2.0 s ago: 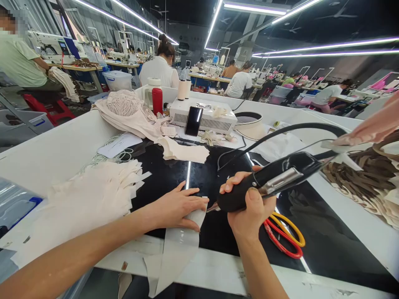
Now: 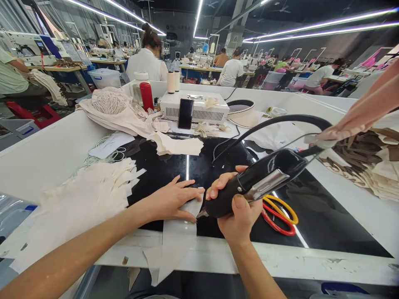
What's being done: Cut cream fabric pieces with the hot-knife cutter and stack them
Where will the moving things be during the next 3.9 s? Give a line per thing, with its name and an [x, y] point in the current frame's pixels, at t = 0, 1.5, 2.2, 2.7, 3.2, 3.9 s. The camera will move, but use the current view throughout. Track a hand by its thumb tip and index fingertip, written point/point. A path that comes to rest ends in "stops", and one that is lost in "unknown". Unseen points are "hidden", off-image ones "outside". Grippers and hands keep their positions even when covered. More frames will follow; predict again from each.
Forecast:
black hot-knife cutter: [254, 184] [259, 165] [284, 194] [278, 191] [243, 156] [238, 157]
cream fabric piece: [176, 239] [191, 211] [187, 217] [184, 220] stops
left hand: [194, 224]/[202, 203] [177, 214]/[188, 219] [189, 197]/[196, 201] stops
right hand: [233, 192]/[238, 171] [221, 168]/[247, 156] [241, 191]/[269, 169] [245, 189]/[270, 166] [217, 158]/[237, 141] [213, 159]/[232, 142]

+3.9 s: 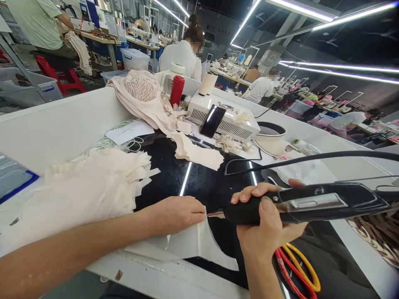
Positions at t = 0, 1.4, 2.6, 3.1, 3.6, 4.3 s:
black hot-knife cutter: [299, 205] [317, 231] [350, 254] outside outside [360, 266]
cream fabric piece: [189, 243] [190, 242] [190, 241] [180, 219] stops
left hand: [198, 217]/[203, 221] [196, 231]/[201, 235] [194, 230]/[202, 234] [203, 250]/[208, 250] [203, 254]/[210, 251] [205, 255]/[211, 251]
right hand: [257, 192]/[290, 181] [273, 214]/[311, 204] [290, 231]/[332, 220] [316, 262]/[371, 255] [320, 265]/[374, 257] [297, 236]/[337, 228]

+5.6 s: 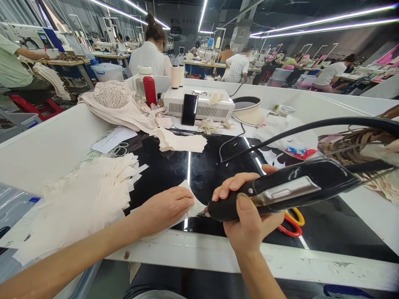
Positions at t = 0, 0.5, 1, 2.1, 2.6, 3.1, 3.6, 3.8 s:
cream fabric piece: [187, 209] [185, 199] [186, 201] [186, 200] [186, 200] [186, 204] stops
left hand: [188, 209]/[196, 208] [189, 214]/[197, 215] [191, 217]/[199, 215] [190, 213]/[193, 209] [191, 211]/[194, 210] [195, 205]/[191, 209] stops

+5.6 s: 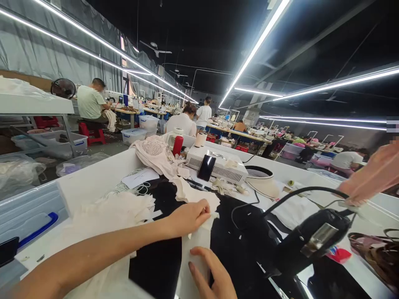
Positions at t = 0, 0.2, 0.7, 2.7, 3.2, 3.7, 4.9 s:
cream fabric piece: [195, 248] [207, 212] [200, 198] stops
cream fabric piece: hidden hidden hidden [110, 237] [108, 237] [114, 273] outside
left hand: [207, 214]/[207, 214] [201, 187]/[203, 185] [192, 185]/[190, 179] [122, 208]/[124, 205] [118, 205]/[115, 205] [148, 235]/[142, 240] [202, 293]/[187, 286]

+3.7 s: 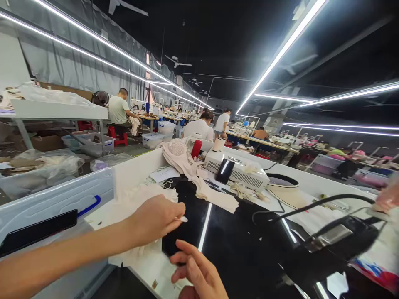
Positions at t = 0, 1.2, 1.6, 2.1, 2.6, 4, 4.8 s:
black hot-knife cutter: [327, 249] [327, 249] [327, 249] [327, 249] [327, 249] [312, 232] [318, 241]
cream fabric piece: [153, 241] [208, 276] [199, 271] [196, 272] [226, 282] [214, 291] [212, 290]
left hand: [177, 217]/[173, 220] [227, 266]/[212, 262] [223, 251]/[210, 252] [214, 246]/[209, 256] [228, 262]/[225, 264] [235, 285]/[231, 294] [233, 283]/[230, 294]

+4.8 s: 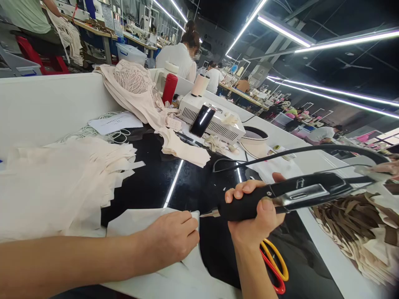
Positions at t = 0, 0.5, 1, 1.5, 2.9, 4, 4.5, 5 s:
black hot-knife cutter: [284, 197] [283, 195] [284, 197] [288, 203] [280, 197] [277, 195] [276, 196] [274, 194]
left hand: [190, 231]/[185, 241] [194, 232]/[185, 242] [192, 231]/[183, 242] [192, 232]/[184, 241] [184, 232]/[187, 241] [187, 238]/[191, 237] [186, 239]/[191, 236] unknown
right hand: [259, 192]/[274, 175] [261, 191]/[275, 175] [266, 195]/[274, 177] [266, 199]/[277, 181] [255, 195]/[269, 179] [252, 192]/[267, 179] [249, 194]/[265, 179] [245, 191]/[263, 178]

